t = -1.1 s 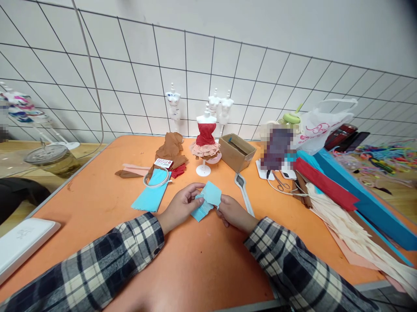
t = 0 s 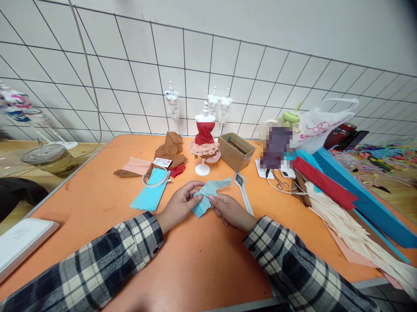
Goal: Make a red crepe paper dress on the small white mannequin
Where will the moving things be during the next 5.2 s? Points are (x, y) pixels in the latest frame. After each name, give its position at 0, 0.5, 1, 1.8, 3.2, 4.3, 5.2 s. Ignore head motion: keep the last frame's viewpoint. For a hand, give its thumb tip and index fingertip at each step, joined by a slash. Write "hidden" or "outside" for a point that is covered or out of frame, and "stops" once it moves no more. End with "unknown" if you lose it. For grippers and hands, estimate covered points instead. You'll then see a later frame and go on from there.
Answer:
light blue crepe paper: (208, 195) (203, 197) (204, 198) (202, 204) (200, 210) (234, 178) (232, 191)
small light blue crepe paper piece: hidden hidden hidden hidden hidden (225, 201) (207, 202)
small metal snips: hidden hidden hidden (213, 202) (209, 202) (245, 173) (230, 192)
left hand: (205, 195)/(204, 187) (204, 193)/(203, 184) (205, 193)/(204, 185) (206, 196)/(204, 182) (209, 202)/(208, 189) (215, 220)/(224, 210) (203, 194)/(205, 194)
right hand: (208, 195)/(214, 207) (208, 194)/(214, 207) (210, 193)/(215, 207) (211, 195)/(216, 210) (209, 197)/(212, 212) (236, 181)/(233, 179) (228, 195)/(225, 187)

